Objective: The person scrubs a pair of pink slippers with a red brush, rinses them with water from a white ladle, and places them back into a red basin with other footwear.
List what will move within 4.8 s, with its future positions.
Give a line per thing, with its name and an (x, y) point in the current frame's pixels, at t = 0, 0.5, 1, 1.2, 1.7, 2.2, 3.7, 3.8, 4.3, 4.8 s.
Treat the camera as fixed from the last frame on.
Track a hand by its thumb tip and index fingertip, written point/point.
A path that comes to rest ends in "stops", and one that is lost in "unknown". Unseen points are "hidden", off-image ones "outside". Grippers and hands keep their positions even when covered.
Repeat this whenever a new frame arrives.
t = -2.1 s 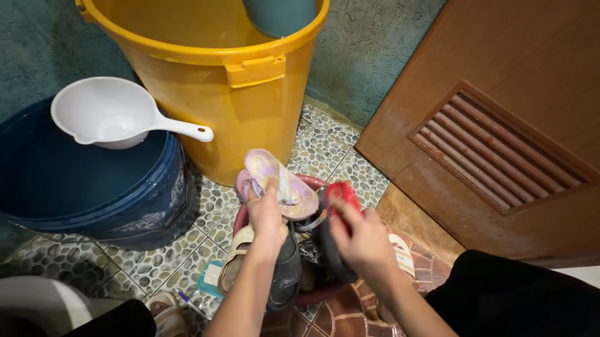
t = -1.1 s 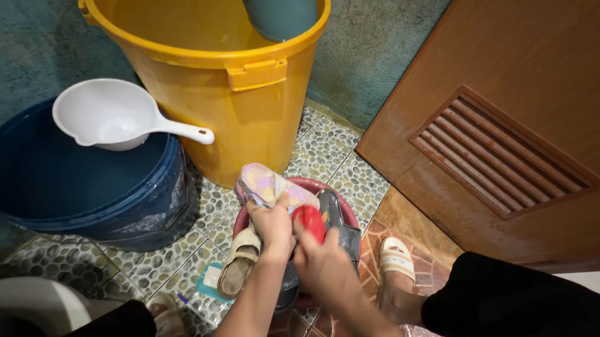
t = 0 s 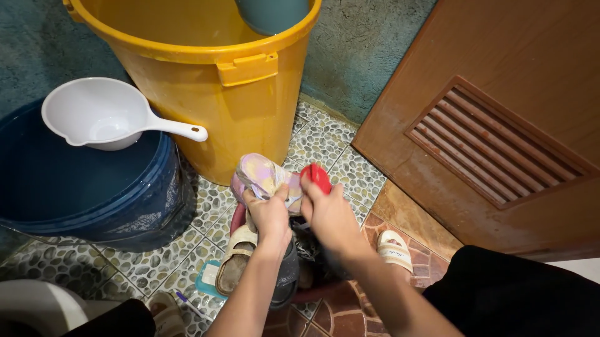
red scrub brush: (316, 182) (320, 185) (321, 188) (301, 215) (309, 207) (307, 203) (316, 195) (302, 219) (300, 223) (305, 215)
left hand: (285, 185)/(260, 179) (286, 188)/(255, 182) (287, 192)/(259, 184) (274, 188)/(245, 182) (280, 187)/(252, 180) (278, 186)/(248, 180) (280, 185)/(252, 178) (276, 185)/(242, 180) (276, 185)/(248, 181) (279, 185)/(249, 181)
right hand: (307, 202)/(306, 180) (309, 205)/(309, 181) (308, 206)/(308, 182) (291, 237)/(288, 210) (303, 236)/(299, 220) (295, 227)/(297, 201) (302, 215)/(304, 190) (291, 241)/(289, 214) (289, 251)/(286, 220) (299, 244)/(296, 228)

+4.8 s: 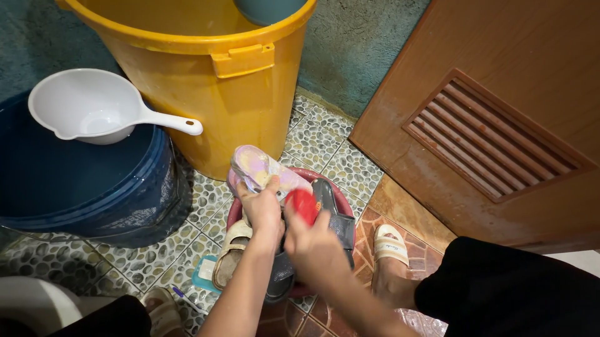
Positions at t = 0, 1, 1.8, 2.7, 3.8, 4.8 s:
red scrub brush: (302, 207) (314, 186) (296, 193) (303, 199) (299, 181) (306, 181)
left hand: (275, 177)/(245, 173) (283, 178)/(258, 172) (276, 175)/(250, 165) (278, 175)/(254, 172) (277, 181)/(256, 175) (284, 185)/(264, 178)
right hand: (295, 236)/(293, 220) (301, 210)/(301, 180) (291, 221)/(284, 196) (288, 225)/(288, 197) (285, 204)/(287, 182) (297, 202)/(296, 183)

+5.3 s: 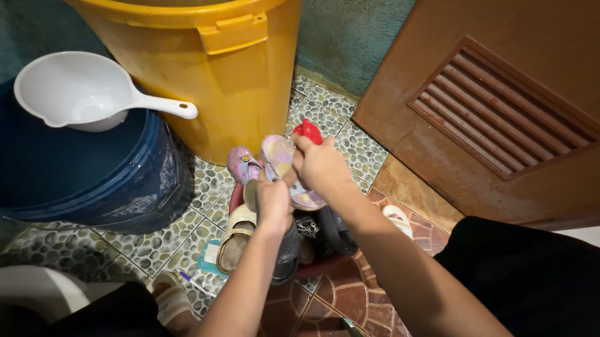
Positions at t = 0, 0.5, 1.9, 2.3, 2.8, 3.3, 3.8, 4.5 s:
pink flip-flop with pale straps: (289, 172) (292, 177) (269, 159) (269, 161) (265, 160) (263, 160) (263, 160) (271, 154)
red scrub brush: (308, 135) (313, 139) (300, 190) (307, 171) (301, 180) (309, 168) (305, 175) (309, 181)
left hand: (292, 168)/(276, 159) (298, 171)/(285, 163) (268, 157)/(243, 149) (273, 161)/(254, 156) (265, 159)/(245, 154) (266, 158)/(240, 152) (265, 159)/(242, 154) (274, 155)/(253, 150)
right hand: (292, 155)/(292, 135) (298, 154)/(297, 136) (291, 216)/(284, 196) (295, 195)/(291, 172) (291, 203)/(287, 178) (297, 191)/(296, 168) (295, 199)/(292, 175) (302, 201)/(299, 178)

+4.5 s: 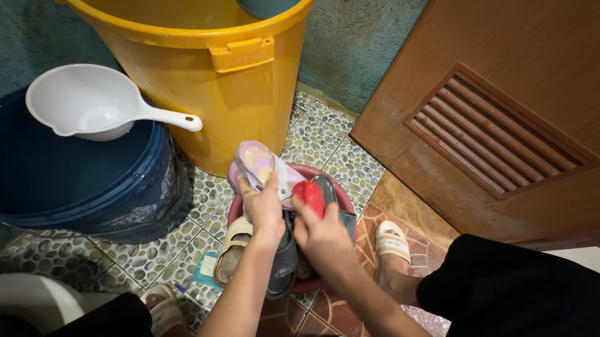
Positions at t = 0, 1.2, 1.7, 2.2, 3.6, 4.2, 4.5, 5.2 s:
pink flip-flop with pale straps: (272, 172) (300, 172) (262, 177) (292, 185) (282, 179) (274, 175) (280, 178) (285, 178)
red scrub brush: (308, 199) (342, 202) (331, 187) (314, 183) (299, 180) (283, 202) (297, 178) (305, 179)
left hand: (274, 174)/(254, 168) (256, 158)/(267, 159) (234, 160)/(234, 161) (274, 172)/(283, 169) (266, 172)/(279, 163) (251, 172)/(262, 168) (266, 174)/(266, 169) (275, 175)/(278, 171)
right hand: (302, 219)/(298, 196) (337, 172)/(332, 176) (325, 218)/(329, 182) (300, 210)/(301, 179) (288, 203)/(284, 176) (280, 232)/(270, 203) (286, 202)/(282, 181) (292, 202)/(293, 180)

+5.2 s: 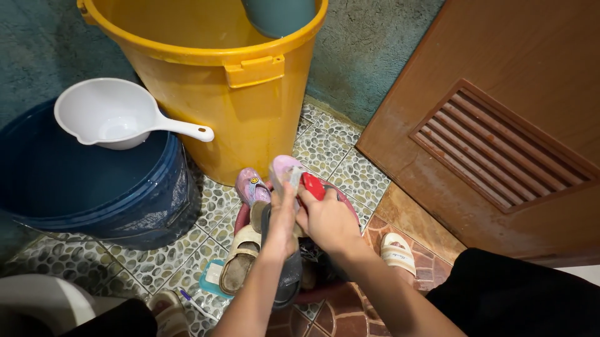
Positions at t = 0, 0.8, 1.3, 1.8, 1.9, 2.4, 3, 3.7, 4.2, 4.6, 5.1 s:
red scrub brush: (312, 187) (299, 221) (303, 218) (303, 218) (303, 201) (302, 205) (309, 192) (299, 207) (303, 208) (311, 188) (321, 190)
left hand: (283, 183)/(286, 179) (261, 182)/(291, 185) (266, 183)/(296, 184) (266, 183)/(297, 185) (270, 182)/(301, 178) (268, 185)/(298, 183) (275, 190)/(304, 189) (264, 181)/(290, 179) (264, 179)/(293, 177) (274, 190)/(302, 188) (280, 195)/(307, 196)
right hand: (299, 210)/(301, 188) (294, 243)/(287, 215) (298, 246)/(291, 218) (297, 245)/(289, 217) (297, 225)/(293, 200) (295, 231)/(289, 201) (300, 215)/(298, 192) (291, 232)/(282, 212) (296, 231)/(292, 206) (301, 210)/(299, 186) (312, 211)/(309, 189)

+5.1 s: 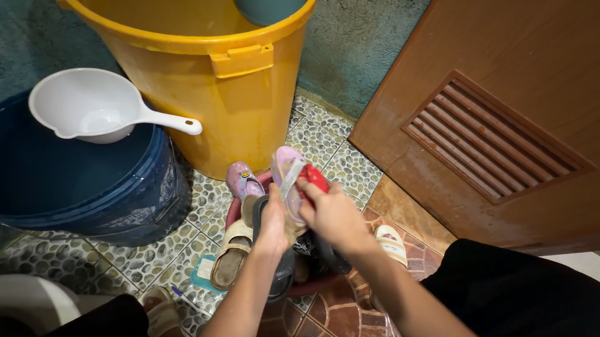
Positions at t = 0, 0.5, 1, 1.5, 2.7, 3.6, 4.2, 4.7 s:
pink flip-flop with pale straps: (291, 185) (291, 188) (292, 182) (285, 178) (287, 168) (269, 173) (269, 172) (277, 167)
red scrub brush: (315, 181) (315, 185) (315, 183) (303, 184) (298, 187) (298, 182) (291, 205) (290, 202)
left hand: (274, 187)/(301, 188) (275, 185)/(303, 182) (274, 183)/(302, 182) (267, 179)/(294, 176) (273, 176)/(302, 178) (272, 167)/(285, 167) (269, 164)/(276, 162) (261, 165)/(293, 177)
right hand: (306, 203)/(303, 181) (305, 206)/(303, 183) (306, 207)/(301, 181) (297, 208)/(293, 184) (292, 217)/(285, 186) (289, 207)/(283, 180) (284, 229)/(274, 200) (280, 231)/(271, 206)

